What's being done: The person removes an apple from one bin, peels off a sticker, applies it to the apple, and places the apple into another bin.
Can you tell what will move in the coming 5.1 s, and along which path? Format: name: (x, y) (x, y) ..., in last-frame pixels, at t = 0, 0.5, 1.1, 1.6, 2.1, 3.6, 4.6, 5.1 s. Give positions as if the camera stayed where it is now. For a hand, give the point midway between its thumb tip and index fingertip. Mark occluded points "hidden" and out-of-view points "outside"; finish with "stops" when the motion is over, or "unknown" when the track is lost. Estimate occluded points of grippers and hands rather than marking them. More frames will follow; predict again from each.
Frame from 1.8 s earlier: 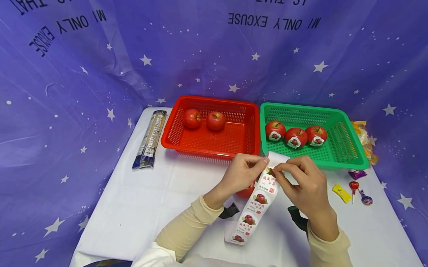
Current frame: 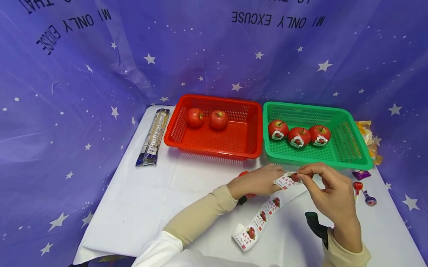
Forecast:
red apple: (247, 184) (246, 184) (246, 184) (244, 178) (243, 164) (243, 162) (246, 161) (247, 157)
apple picture sticker: (287, 180) (283, 182) (278, 186) (275, 182) (262, 173) (251, 163) (252, 163) (251, 157)
left hand: (286, 184) (248, 183) (248, 186) (246, 171) (244, 149) (245, 153) (251, 158) (251, 151)
right hand: (299, 177) (292, 177) (285, 179) (280, 175) (264, 164) (249, 150) (251, 143) (257, 143)

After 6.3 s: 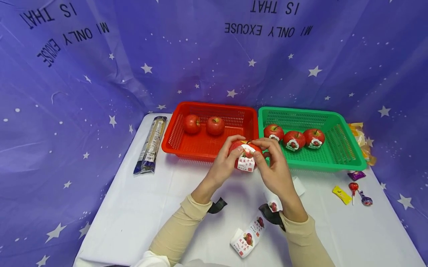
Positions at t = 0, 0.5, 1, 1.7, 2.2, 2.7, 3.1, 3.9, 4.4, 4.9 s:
red apple: (245, 155) (246, 152) (250, 153) (271, 141) (291, 135) (289, 142) (282, 145) (280, 148) stops
apple picture sticker: (247, 159) (248, 152) (253, 154) (277, 146) (291, 140) (289, 146) (283, 147) (280, 152) stops
left hand: (242, 142) (248, 150) (251, 149) (274, 138) (293, 134) (291, 144) (287, 143) (282, 146) stops
right hand: (251, 149) (251, 152) (257, 148) (348, 147) (355, 156) stops

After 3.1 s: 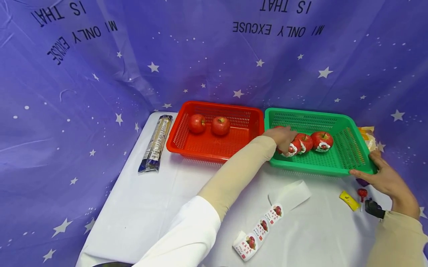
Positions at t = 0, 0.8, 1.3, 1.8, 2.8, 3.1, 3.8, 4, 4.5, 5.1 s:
apple picture sticker: (290, 150) (286, 155) (286, 156) (287, 156) (286, 157) stops
left hand: (294, 146) (289, 149) (286, 150) (289, 150) (290, 147) (293, 142) (182, 136) stops
right hand: (365, 162) (365, 162) (365, 162) (365, 162) (365, 162) (364, 162) (352, 155) (313, 144) (233, 118) (215, 121)

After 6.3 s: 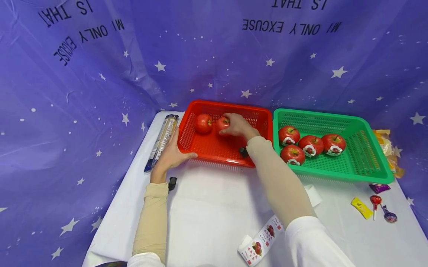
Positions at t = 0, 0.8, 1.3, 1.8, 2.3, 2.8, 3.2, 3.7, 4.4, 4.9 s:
red apple: (225, 125) (243, 191) (247, 195) stops
white strip of stickers: (274, 225) (274, 225) (274, 225) (274, 225) (274, 225) (291, 231) (279, 226) (277, 221) (283, 221) (281, 221)
apple picture sticker: (276, 223) (276, 223) (276, 223) (276, 223) (276, 223) (296, 225) (294, 215) (290, 199) (291, 204) (289, 203)
left hand: (186, 139) (186, 140) (186, 140) (187, 140) (186, 139) (208, 147) (283, 204) (282, 191) (282, 194) (282, 194)
right hand: (220, 123) (238, 190) (243, 196) (246, 193) (292, 204) (301, 203) (296, 191) (293, 185) (290, 191) (289, 190)

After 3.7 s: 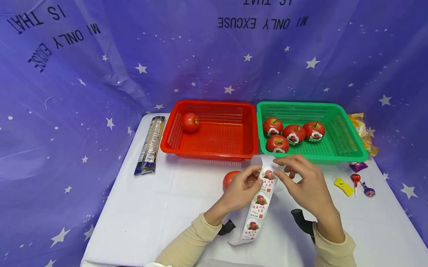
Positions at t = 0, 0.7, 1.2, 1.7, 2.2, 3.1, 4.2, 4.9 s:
white strip of stickers: (259, 203) (265, 203) (262, 203) (256, 204) (259, 207) (266, 203) (277, 209) (288, 215)
apple picture sticker: (268, 180) (269, 185) (268, 183) (263, 184) (265, 188) (268, 186) (287, 189) (283, 187)
left hand: (265, 177) (266, 181) (266, 180) (266, 178) (266, 175) (269, 174) (283, 180) (251, 184)
right hand: (274, 170) (272, 176) (271, 176) (270, 179) (270, 180) (270, 176) (296, 189) (294, 183)

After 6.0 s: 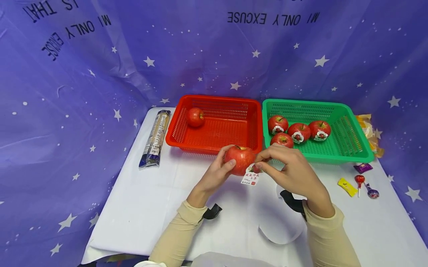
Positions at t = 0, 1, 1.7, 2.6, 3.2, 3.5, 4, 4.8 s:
red apple: (239, 160) (242, 158) (244, 159) (245, 157) (242, 158) (245, 158) (246, 160) (251, 159)
apple picture sticker: (251, 174) (243, 161) (245, 162) (246, 161) (240, 164) (248, 161) (248, 162) (254, 165)
left hand: (237, 155) (242, 157) (246, 158) (240, 145) (241, 146) (245, 153) (250, 159) (249, 158)
right hand: (255, 167) (243, 153) (251, 139) (247, 140) (239, 147) (244, 146) (245, 147) (256, 158)

